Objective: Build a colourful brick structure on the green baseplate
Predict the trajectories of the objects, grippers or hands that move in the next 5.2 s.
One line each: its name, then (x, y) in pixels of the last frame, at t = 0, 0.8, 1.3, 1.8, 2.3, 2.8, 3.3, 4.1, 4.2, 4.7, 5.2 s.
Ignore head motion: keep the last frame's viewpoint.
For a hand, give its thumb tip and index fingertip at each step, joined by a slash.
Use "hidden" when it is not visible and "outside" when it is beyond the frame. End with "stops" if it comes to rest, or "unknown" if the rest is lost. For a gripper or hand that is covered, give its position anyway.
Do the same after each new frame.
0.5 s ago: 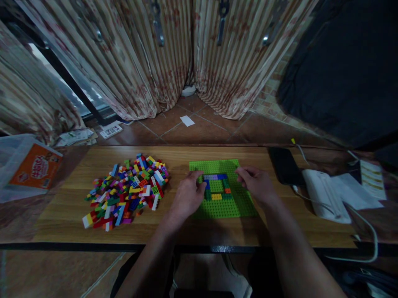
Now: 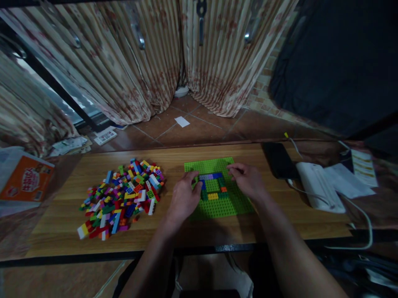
long red brick: hidden hidden hidden hidden hidden (154, 177) (152, 180) (172, 172) stops
long white brick: hidden hidden hidden hidden hidden hidden hidden (156, 186) (157, 187) (158, 191) (160, 196)
left hand: (200, 183)/(200, 173) (186, 168)/(188, 165) (186, 175)/(192, 170) (177, 177)/(182, 170) (134, 175)/(138, 170) (162, 176)/(161, 179) (155, 186)/(159, 184) (156, 191)/(158, 184) (153, 190)/(155, 181) (158, 181)/(160, 194) (151, 189)/(153, 193)
right hand: (231, 168)/(227, 168) (253, 157)/(254, 155) (198, 177)/(198, 175) (183, 176)/(179, 172) (164, 190)/(168, 187) (169, 188)/(169, 185) (169, 189)/(170, 189) (170, 188)/(173, 186) (170, 187)/(173, 186) (162, 190)/(168, 185) (170, 190)/(169, 190)

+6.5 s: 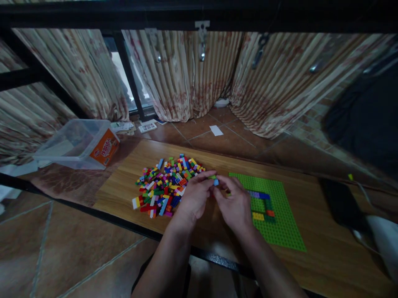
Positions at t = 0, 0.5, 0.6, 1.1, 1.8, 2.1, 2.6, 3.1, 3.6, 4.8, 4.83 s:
small lime green brick: (213, 176) (199, 168) (191, 166) hidden hidden hidden hidden hidden hidden hidden hidden
small light blue brick: (216, 182) (224, 191) (220, 192) hidden hidden hidden hidden hidden hidden hidden hidden
left hand: (215, 181)/(216, 173) (202, 166)/(199, 165) (193, 162)/(192, 164) (187, 181)/(191, 181) (165, 169)/(170, 164) (160, 166)/(165, 163) (165, 168)/(170, 167) (166, 169)/(171, 168) (193, 171)/(195, 179) (179, 176)/(181, 187) (178, 176)/(181, 187)
right hand: (215, 187)/(213, 179) (224, 193)/(219, 187) (223, 194)/(217, 188) (213, 193)/(208, 188) (195, 194)/(189, 190) (185, 193)/(176, 187) (184, 189)/(181, 190) (180, 191)/(180, 192) (194, 173)/(194, 176) (192, 189)/(189, 188) (192, 188)/(190, 187)

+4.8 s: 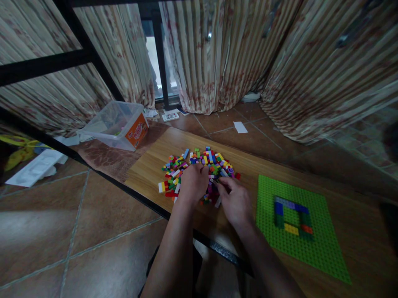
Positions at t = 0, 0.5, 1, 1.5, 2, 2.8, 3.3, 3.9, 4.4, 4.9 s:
small dark blue brick: hidden (199, 196) (201, 196) (222, 172) (269, 185) (287, 197) (280, 200) (285, 199) (281, 200) (280, 200)
left hand: (206, 168)/(208, 179) (198, 160)/(201, 165) (197, 159)/(200, 165) (224, 170)/(225, 171) (266, 181)/(263, 180) (277, 195)/(280, 191) (277, 196)/(282, 191) (274, 198)/(279, 191) (274, 201)/(277, 189) (276, 201)/(278, 192)
right hand: (219, 183)/(216, 181) (204, 200)/(196, 190) (203, 197)/(199, 192) (223, 177)/(217, 174) (266, 189)/(260, 181) (289, 199)/(288, 199) (280, 206)/(283, 205) (282, 204)/(281, 195) (279, 205)/(279, 196) (279, 204)/(277, 197)

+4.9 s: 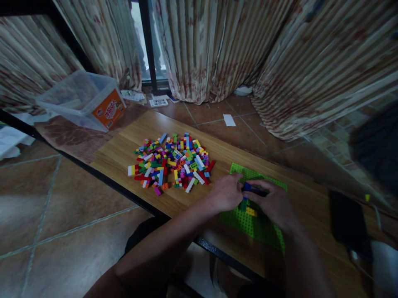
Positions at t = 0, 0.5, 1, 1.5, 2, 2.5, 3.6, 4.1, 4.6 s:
left hand: (242, 188)/(246, 180) (243, 190)/(245, 180) (244, 191)/(247, 179) (240, 187)/(242, 177) (242, 189)/(241, 182) (234, 181)/(237, 175) (237, 183)/(240, 178) (239, 190)/(241, 180) (238, 190)/(240, 177)
right hand: (245, 191)/(246, 185) (244, 192)/(245, 186) (245, 190)/(243, 186) (240, 187)/(236, 182) (241, 187)/(237, 182) (263, 180)/(258, 178) (248, 188)/(242, 186) (240, 188)/(239, 181) (240, 187)/(237, 179)

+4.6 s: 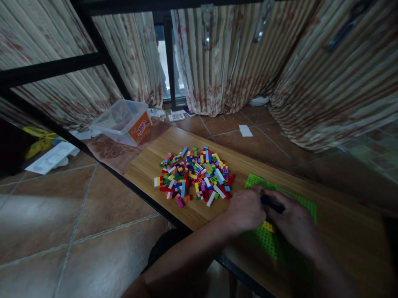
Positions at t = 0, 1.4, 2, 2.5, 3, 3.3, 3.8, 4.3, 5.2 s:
small dark blue brick: (265, 199) (296, 192) (275, 192) (222, 187) hidden hidden hidden hidden hidden
long light blue brick: (183, 190) (183, 190) (183, 190) (183, 190) (183, 190) (183, 190) (187, 188) (210, 192) (275, 205)
small lime green brick: hidden hidden hidden hidden hidden (239, 193) (226, 188) hidden hidden
left hand: (263, 207)/(265, 192) (258, 205)/(264, 188) (267, 189)/(274, 180) (261, 183)/(274, 177) (245, 180)/(260, 173) (247, 183)/(262, 169) (231, 173)/(246, 166) (204, 159)/(211, 151) (278, 199)/(277, 196)
right hand: (266, 204)/(262, 194) (298, 198)/(294, 187) (274, 197)/(272, 187) (213, 186)/(213, 176) (201, 190)/(203, 183) (183, 201)/(184, 193) (188, 193)/(190, 197) (208, 187)/(207, 187) (283, 206)/(272, 209)

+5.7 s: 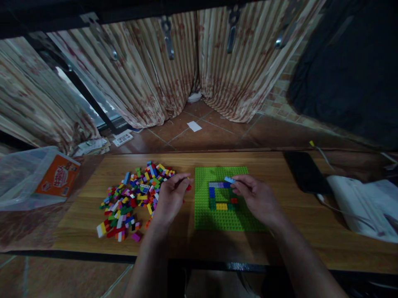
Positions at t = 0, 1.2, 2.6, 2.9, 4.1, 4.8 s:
long light blue brick: (230, 180) (220, 189) (218, 189) (221, 189) (220, 188) hidden
left hand: (192, 179)/(192, 175) (188, 183)/(194, 185) (193, 180)/(197, 182) (192, 177)/(194, 179) (186, 174)/(193, 177) (211, 204)/(210, 178)
right hand: (233, 182)/(229, 182) (224, 188)/(222, 187) (219, 184)/(221, 183) (233, 173)/(229, 178) (225, 184)/(224, 183) (206, 203)/(200, 194)

